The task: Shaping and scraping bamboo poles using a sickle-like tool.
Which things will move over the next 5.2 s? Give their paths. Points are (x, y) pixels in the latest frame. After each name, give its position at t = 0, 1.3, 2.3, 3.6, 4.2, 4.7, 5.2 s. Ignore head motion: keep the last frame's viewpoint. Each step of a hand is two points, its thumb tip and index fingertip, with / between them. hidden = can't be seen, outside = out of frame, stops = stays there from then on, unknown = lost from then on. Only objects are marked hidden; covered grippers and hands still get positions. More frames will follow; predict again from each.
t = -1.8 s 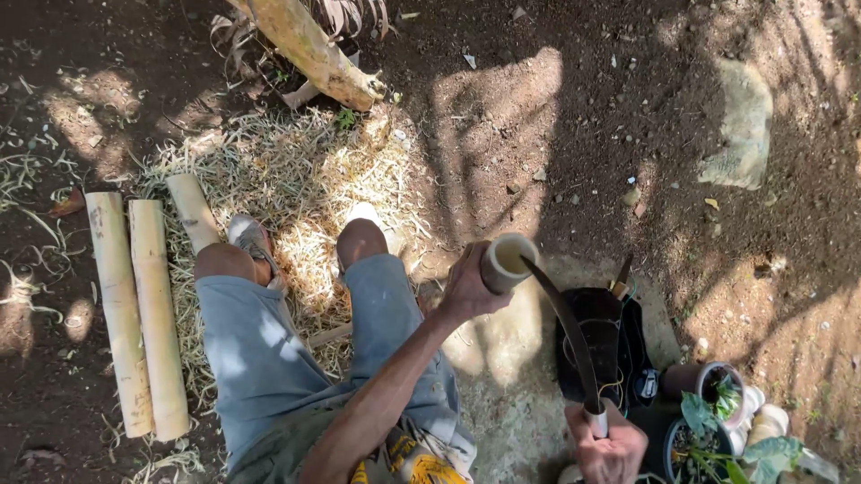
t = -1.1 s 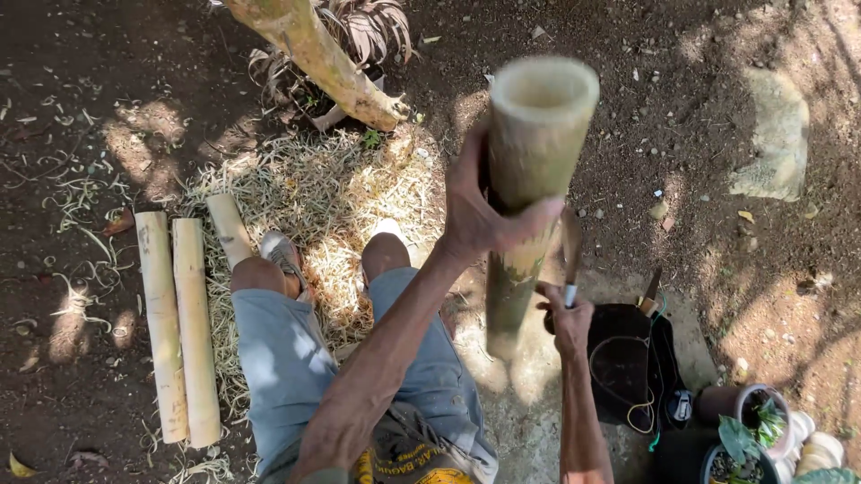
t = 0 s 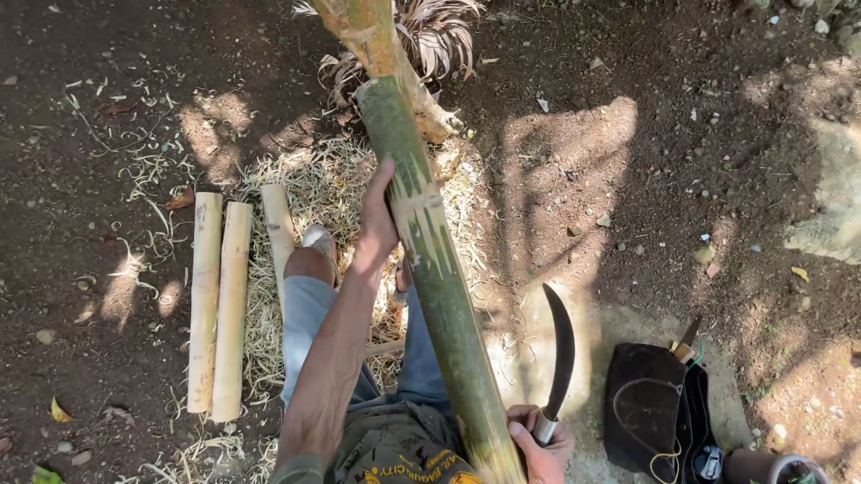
long green bamboo pole: (439, 282) (343, 235) (337, 254) (403, 278) (430, 236) (419, 224) (423, 233)
curved sickle knife: (564, 363) (647, 284) (624, 234) (471, 172) (475, 171) (486, 222) (503, 220)
left hand: (387, 159)/(417, 156) (373, 242)/(353, 224) (221, 280)/(278, 217) (408, 273)/(380, 210) (442, 230)/(396, 181) (438, 229)/(390, 187) (449, 301)/(443, 294)
right hand: (509, 426)/(527, 429) (572, 295)/(570, 300) (578, 238)/(571, 254) (432, 199)/(428, 205) (445, 195)/(450, 200) (460, 236)/(464, 240) (478, 244)/(479, 246)

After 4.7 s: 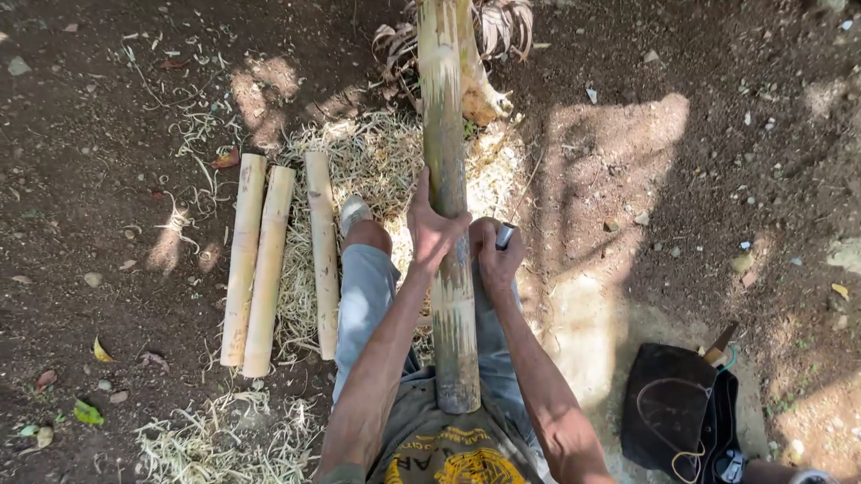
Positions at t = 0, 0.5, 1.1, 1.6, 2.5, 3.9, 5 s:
curved sickle knife: (515, 212) (533, 212) (535, 206) (536, 201) (529, 201) (450, 120) (443, 101)
left hand: (468, 216)/(423, 168) (471, 289)/(464, 281) (471, 301)/(447, 276) (469, 338)/(460, 297) (466, 281)/(423, 240) (382, 80)/(395, 95) (365, 60)/(379, 69)
right hand: (487, 224)/(490, 228) (505, 234)/(505, 235) (507, 234)/(505, 232) (502, 238)/(504, 232) (501, 233)/(499, 233) (530, 74)/(518, 75) (505, 55)/(500, 53)

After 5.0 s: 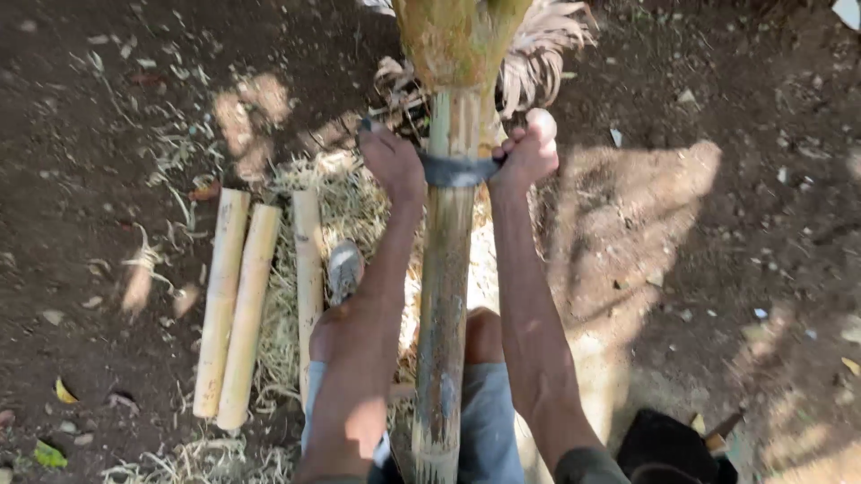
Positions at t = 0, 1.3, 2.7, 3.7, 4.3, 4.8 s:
curved sickle knife: (460, 172) (456, 188) (455, 192) (463, 190) stops
left hand: (373, 126)/(389, 133) (377, 142)/(391, 155) (370, 149)/(388, 155) (384, 146)/(399, 154) (385, 147)/(401, 157) (392, 140)/(406, 146)
right hand: (536, 122)/(531, 118) (531, 133)/(524, 138) (534, 136)/(530, 137) (547, 127)/(542, 132) (538, 156)/(540, 151) (531, 161)/(528, 155)

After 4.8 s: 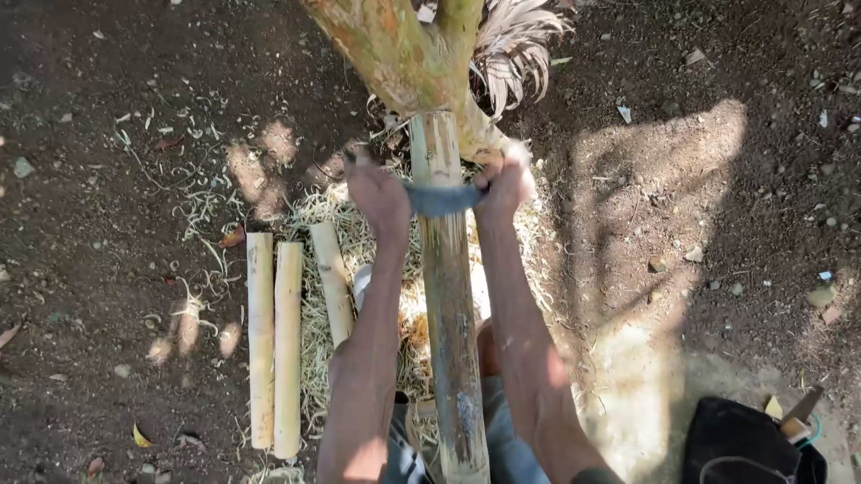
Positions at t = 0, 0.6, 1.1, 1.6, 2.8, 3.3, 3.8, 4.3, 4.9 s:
curved sickle knife: (445, 200) (440, 181) (435, 189) (433, 187) (436, 195) (434, 209) (439, 177) (434, 145) (445, 183)
left hand: (364, 160)/(379, 163) (357, 141)/(373, 152) (355, 155)/(372, 168) (353, 165)/(372, 174) (367, 173)/(380, 180) (367, 188)/(380, 196) (363, 155)/(377, 160) (357, 122)/(369, 131) (370, 164)/(378, 167)
right hand: (507, 159)/(502, 153) (500, 139)/(501, 138) (501, 132)/(501, 137) (497, 128)/(492, 129) (503, 123)/(505, 126) (501, 132)/(497, 138) (520, 98)/(511, 104) (515, 69)/(501, 69) (523, 102)/(516, 105)

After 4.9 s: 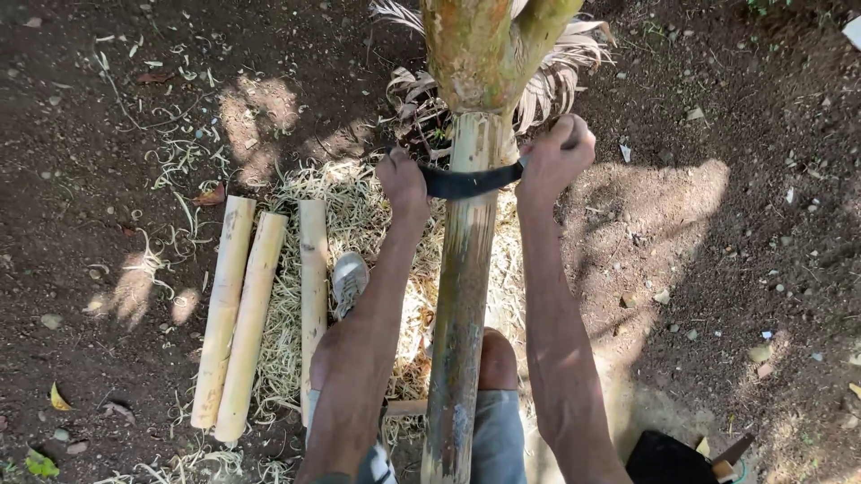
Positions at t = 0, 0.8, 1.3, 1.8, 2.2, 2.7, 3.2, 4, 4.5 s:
curved sickle knife: (470, 183) (469, 154) (464, 164) (467, 131) (469, 135) (463, 182) (466, 159) (470, 181) (472, 143)
left hand: (395, 149)/(402, 153) (388, 115)/(399, 118) (384, 130)/(399, 137) (395, 98)/(402, 107) (392, 100)/(403, 108) (381, 135)/(397, 145) (385, 116)/(398, 128) (389, 130)/(402, 143) (391, 87)/(404, 108)
right hand: (566, 117)/(559, 118) (554, 109)/(539, 113) (553, 111)/(535, 124) (560, 74)/(545, 79) (552, 92)/(542, 88) (536, 140)/(535, 135) (547, 110)/(541, 122) (547, 140)/(541, 142) (549, 98)/(549, 115)

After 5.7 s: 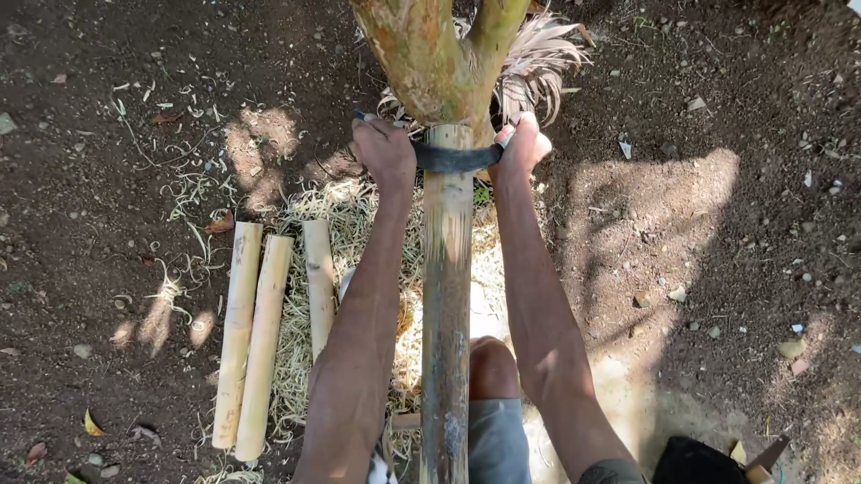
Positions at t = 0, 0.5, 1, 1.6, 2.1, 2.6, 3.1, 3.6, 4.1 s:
curved sickle knife: (456, 159) (458, 137) (454, 181) (457, 133) (458, 128) (444, 260) (446, 277) (446, 268) (454, 199)
left hand: (372, 112)/(387, 124) (367, 91)/(385, 108) (373, 135)/(388, 141) (371, 99)/(386, 109) (372, 79)/(388, 93) (371, 232)/(385, 239) (467, 367)/(422, 327) (463, 367)/(455, 339) (372, 161)/(388, 178)
right hand: (521, 116)/(524, 129) (535, 68)/(526, 81) (522, 129)/(515, 130) (531, 76)/(531, 78) (536, 73)/(526, 80) (515, 186)/(506, 192) (537, 221)/(523, 225) (535, 203)/(526, 204) (546, 142)/(540, 140)

